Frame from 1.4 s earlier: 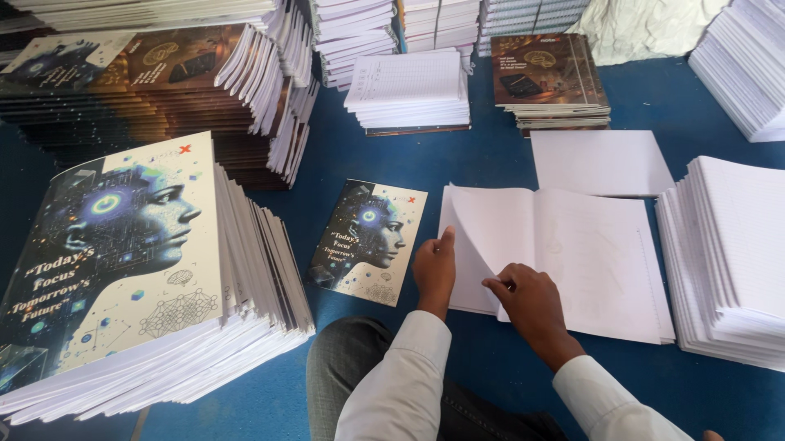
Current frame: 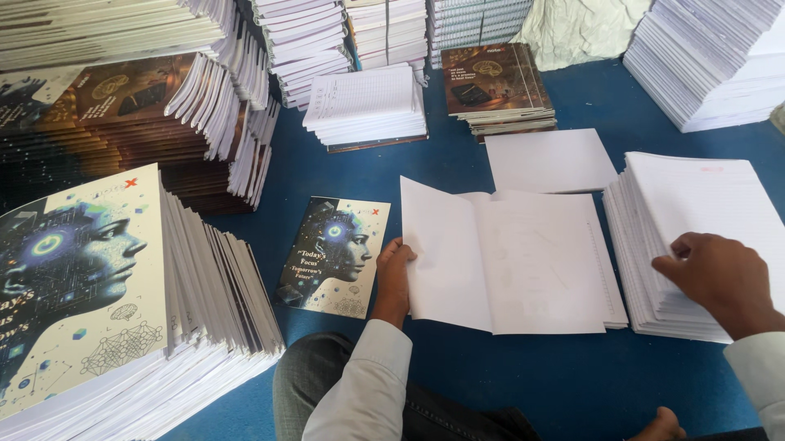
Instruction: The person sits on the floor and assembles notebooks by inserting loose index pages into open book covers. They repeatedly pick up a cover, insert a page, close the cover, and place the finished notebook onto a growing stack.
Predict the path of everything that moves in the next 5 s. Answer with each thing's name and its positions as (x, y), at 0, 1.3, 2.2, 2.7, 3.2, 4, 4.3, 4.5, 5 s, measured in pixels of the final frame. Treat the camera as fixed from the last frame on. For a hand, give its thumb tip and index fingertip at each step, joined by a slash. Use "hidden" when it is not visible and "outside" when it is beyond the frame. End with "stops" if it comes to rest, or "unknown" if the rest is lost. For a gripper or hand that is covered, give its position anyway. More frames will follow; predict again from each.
folded white index sheet: (503, 258) (500, 258) (477, 257) (521, 258) (503, 248) (500, 246) (496, 246) (500, 244) (500, 251)
bundle of ruled pages: (714, 223) (694, 239) (546, 246) hidden hidden hidden hidden hidden hidden
left hand: (412, 254)/(418, 243) (412, 247)/(418, 234) (430, 230)/(462, 237) (459, 259)/(448, 257) (441, 237)/(456, 239) (450, 242)/(459, 245) (455, 247)/(461, 245) (457, 241)/(464, 237) (458, 244)/(468, 242)
right hand: (661, 265)/(686, 255) (715, 273)/(738, 274) (570, 272)/(578, 260) (562, 277)/(556, 268) (541, 282)/(536, 262) (541, 286)/(534, 267) (537, 285)/(533, 264) (546, 262)/(536, 266) (567, 247)/(535, 265)

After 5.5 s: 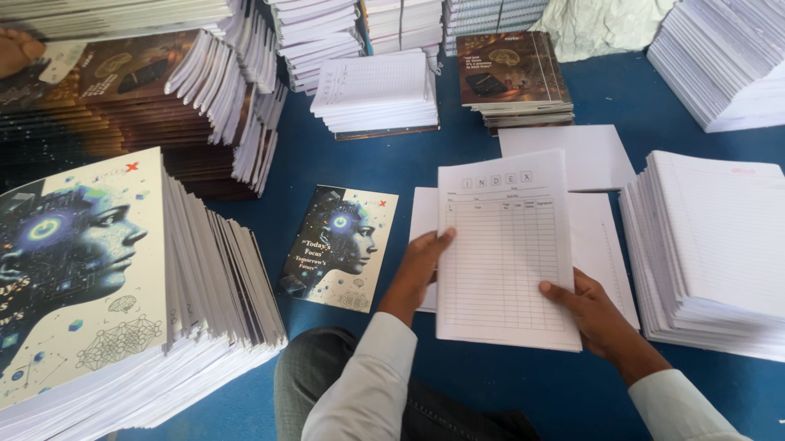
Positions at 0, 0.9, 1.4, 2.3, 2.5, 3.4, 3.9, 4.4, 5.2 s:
folded white index sheet: (505, 251) (509, 255) (508, 256) (496, 249) (495, 243) (512, 221) (566, 184) hidden hidden
notebook cover with blue robot face: (341, 246) (337, 240) (352, 226) (420, 226) (416, 221) (422, 210) (430, 175) (480, 233) (483, 237)
left hand: (451, 234)/(452, 239) (373, 253)/(362, 242) (376, 218)/(371, 214) (460, 251)/(453, 227) (430, 241)/(381, 203) (408, 217)/(343, 188) (385, 186)/(335, 154) (399, 212)/(412, 204) (405, 214)/(421, 210)
right hand: (538, 282)/(541, 271) (543, 285)/(542, 270) (541, 285)/(542, 272) (514, 282)/(509, 268) (512, 278)/(506, 263) (517, 272)/(506, 255) (545, 262)/(525, 241) (535, 282)/(523, 255) (535, 291)/(525, 277)

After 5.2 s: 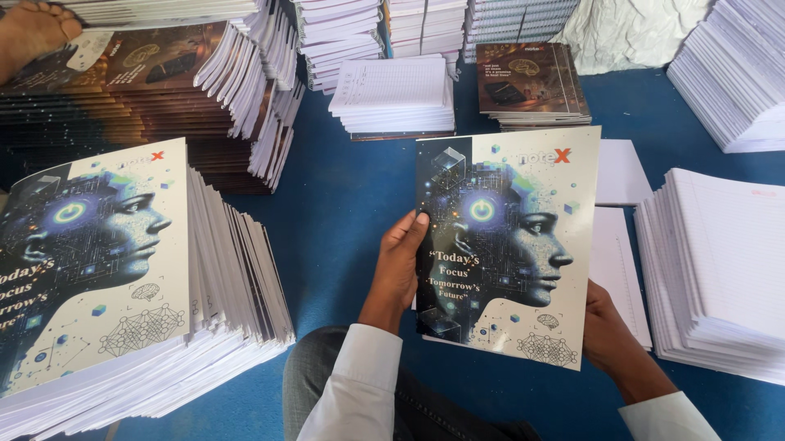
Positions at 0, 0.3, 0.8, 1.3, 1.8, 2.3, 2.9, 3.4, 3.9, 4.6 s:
notebook cover with blue robot face: (505, 243) (508, 243) (510, 246) (501, 244) (482, 231) (483, 209) (191, 192) (31, 260) (44, 276) (59, 274)
left hand: (425, 215)/(441, 212) (427, 216)/(442, 210) (434, 215)/(448, 214) (434, 219)/(445, 226) (417, 217)/(427, 220) (358, 205)/(407, 204) (390, 226)/(411, 228) (401, 232)/(414, 238) stops
right hand: (550, 301)/(539, 286) (552, 300)/(541, 292) (554, 308)/(543, 303) (547, 297)/(544, 267) (571, 269)/(534, 275) (556, 277)/(541, 257) (297, 247)/(289, 223) (119, 299)/(118, 277) (114, 307)/(136, 273) (209, 293)/(261, 250)

